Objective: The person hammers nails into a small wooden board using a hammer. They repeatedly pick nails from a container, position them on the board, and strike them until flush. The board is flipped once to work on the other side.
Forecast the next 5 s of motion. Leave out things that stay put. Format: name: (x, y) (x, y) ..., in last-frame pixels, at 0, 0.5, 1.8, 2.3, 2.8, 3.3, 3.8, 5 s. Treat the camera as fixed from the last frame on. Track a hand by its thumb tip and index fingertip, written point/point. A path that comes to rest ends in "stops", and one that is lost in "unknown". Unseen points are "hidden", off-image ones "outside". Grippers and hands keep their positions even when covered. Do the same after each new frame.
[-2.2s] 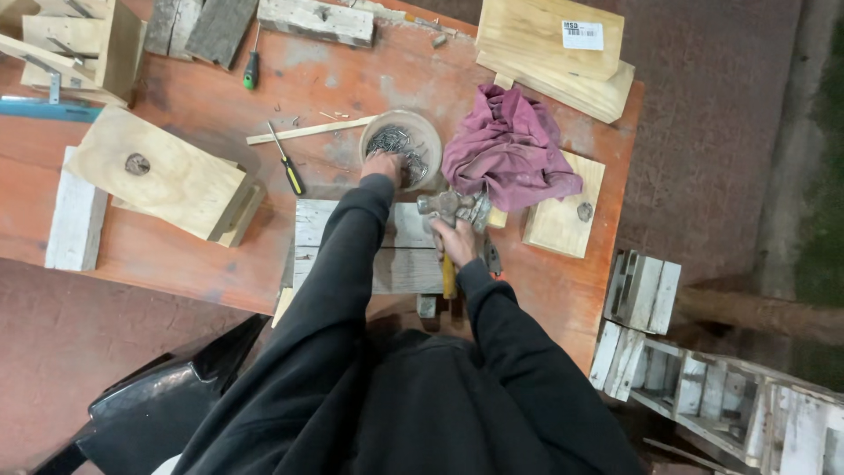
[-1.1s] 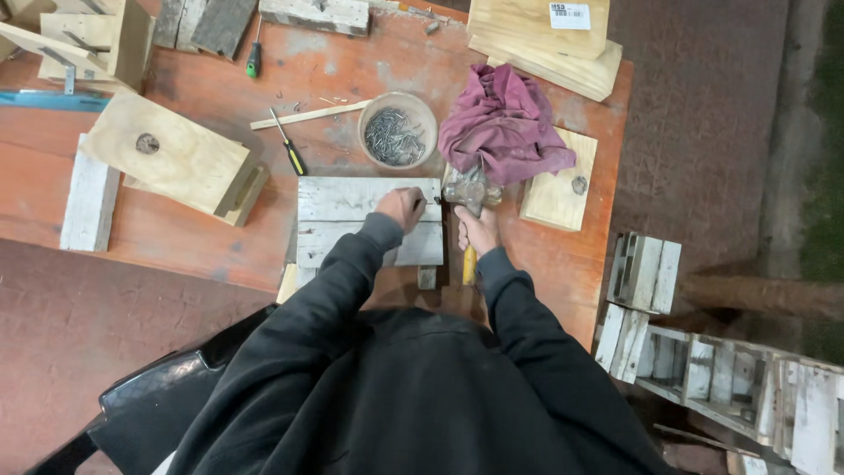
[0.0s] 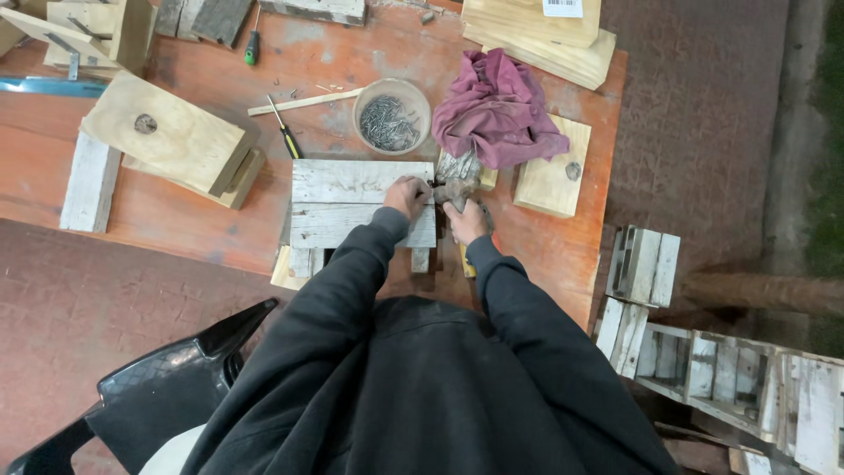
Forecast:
hammer with yellow handle: (462, 219) (459, 207) (455, 207) (457, 209) (470, 204) (470, 206) (464, 206) (478, 209)
left hand: (430, 193)/(425, 193) (431, 192)/(424, 195) (430, 190)/(424, 193) (430, 190)/(425, 192) (438, 196)/(427, 191) (440, 199)/(429, 185) (405, 185)/(399, 157) (411, 192)/(405, 166)
right hand: (447, 204)/(452, 215) (445, 198)/(459, 197) (441, 203)/(457, 194) (445, 204)/(460, 197) (457, 196)/(471, 192) (454, 205)/(469, 197) (453, 203)/(468, 194) (466, 206)/(484, 196)

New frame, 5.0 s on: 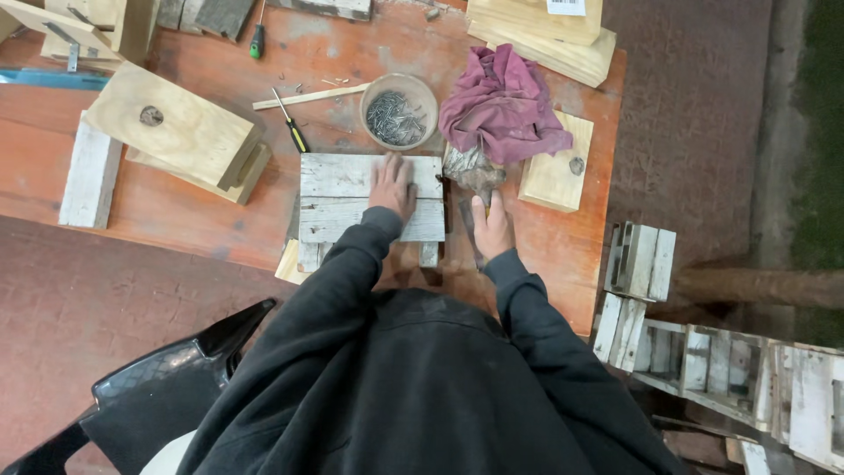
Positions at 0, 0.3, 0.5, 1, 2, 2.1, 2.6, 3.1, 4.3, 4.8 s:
hammer with yellow handle: (485, 202) (482, 201) (477, 202) (462, 199) (466, 199) (468, 199) (465, 195) (457, 204) (472, 196) (469, 195)
left hand: (416, 187)/(410, 160) (439, 197)/(429, 183) (441, 192)/(426, 187) (433, 190)/(425, 189) (433, 189)/(427, 190) (435, 190)/(428, 189) (433, 191)/(426, 189) (431, 192)/(423, 187) (406, 175)/(395, 147) (403, 174)/(394, 148)
right hand: (474, 198)/(491, 189) (471, 197)/(486, 190) (463, 198)/(479, 189) (450, 198)/(463, 186) (456, 198)/(469, 181) (458, 197)/(473, 183) (453, 195)/(469, 183) (446, 201)/(460, 191) (461, 194)/(476, 186) (453, 193)/(470, 185)

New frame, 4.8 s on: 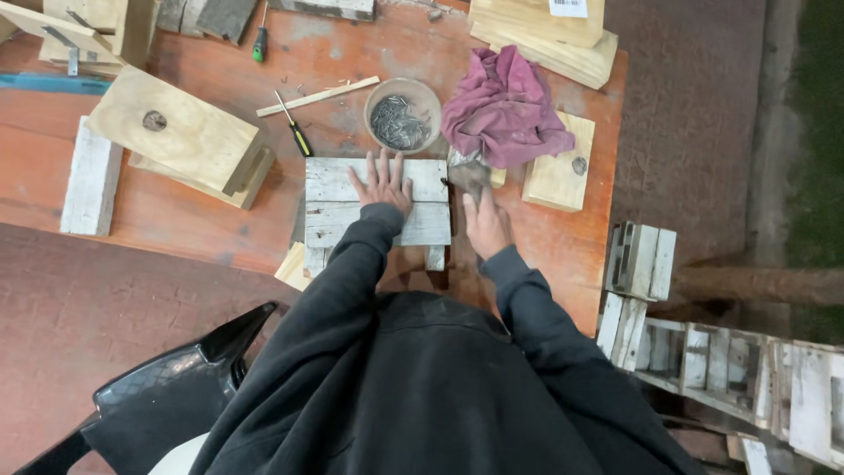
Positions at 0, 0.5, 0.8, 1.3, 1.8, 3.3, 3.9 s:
hammer with yellow handle: (477, 199) (458, 198) (463, 204) (495, 201) (466, 197) (455, 206) (488, 221)
right hand: (461, 198)/(478, 190) (443, 196)/(461, 181) (451, 198)/(470, 185) (482, 196)/(495, 201) (453, 196)/(472, 183) (440, 205)/(456, 191) (475, 213)/(488, 219)

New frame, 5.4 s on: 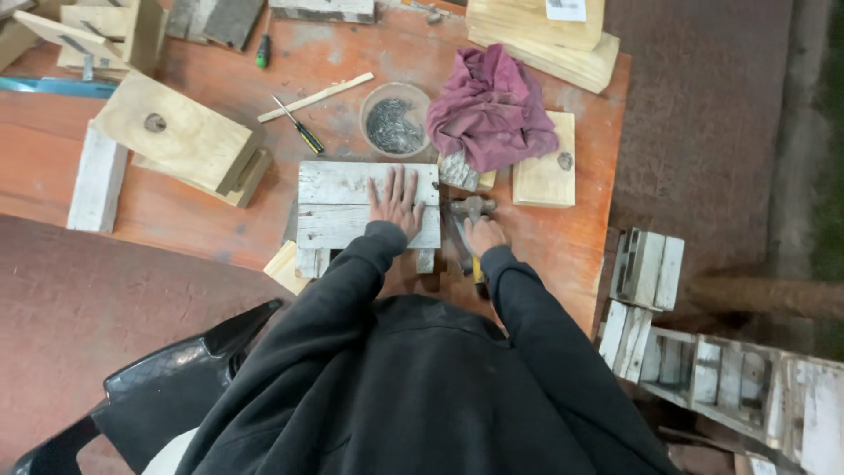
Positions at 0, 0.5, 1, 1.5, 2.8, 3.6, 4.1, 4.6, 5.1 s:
small steel nail: hidden hidden hidden hidden hidden hidden hidden (391, 114) (412, 137)
left hand: (425, 202)/(416, 171) (424, 198)/(412, 169) (376, 136)/(375, 138) (366, 130)/(369, 131) (365, 136)/(363, 141) (363, 137)/(365, 143) (365, 138)/(365, 144) (362, 128)/(366, 132) (414, 131)/(419, 129)
right hand: (464, 220)/(487, 222) (464, 226)/(481, 236) (413, 131)/(416, 130) (405, 128)/(408, 126) (385, 132)/(378, 113) (388, 124)/(386, 116) (384, 122)/(384, 118) (385, 113)/(388, 113) (412, 136)/(408, 137)

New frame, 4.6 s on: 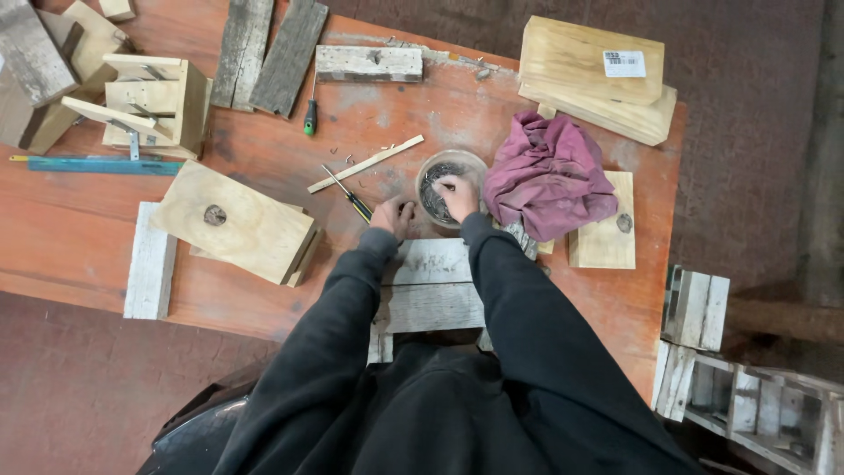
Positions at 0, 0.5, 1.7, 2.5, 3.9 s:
hammer with yellow handle: hidden hidden (526, 303) (554, 321) (544, 352)
small steel nail: (439, 183) (477, 233) (479, 304) (482, 311) hidden
left hand: (411, 202)/(413, 203) (479, 225)/(483, 222) (488, 305)/(482, 301) (494, 310)/(480, 311) (494, 314)/(482, 313)
right hand: (433, 184)/(435, 182) (479, 233)/(474, 234) (520, 305)/(539, 297) (544, 310)/(541, 306) (531, 354)/(541, 328)

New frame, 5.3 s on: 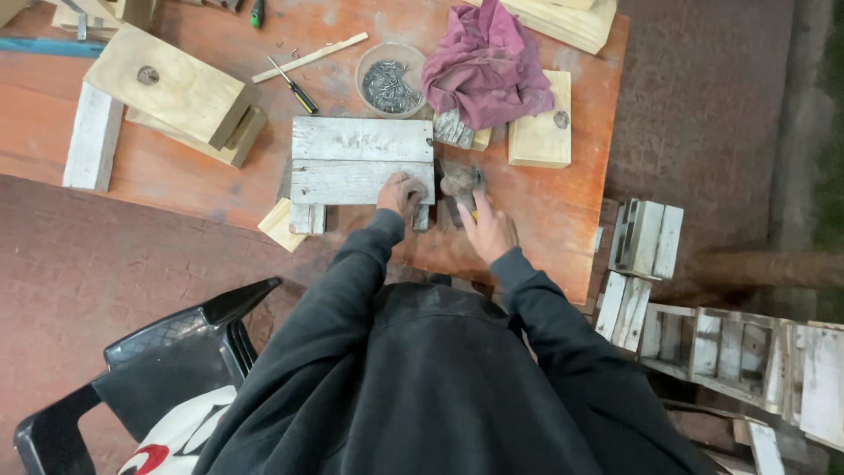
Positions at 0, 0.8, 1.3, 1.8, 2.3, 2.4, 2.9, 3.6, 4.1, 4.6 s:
hammer with yellow handle: (471, 206) (452, 207) (449, 210) (466, 207) (458, 207) stops
right hand: (459, 210)/(472, 191) (442, 207)/(453, 192) (437, 216)/(450, 197) (451, 207)/(468, 195) (445, 206)/(460, 188) (444, 205)/(457, 186) (440, 210)/(454, 195) (451, 206)/(466, 192) (441, 204)/(456, 190) (444, 208)/(460, 192)

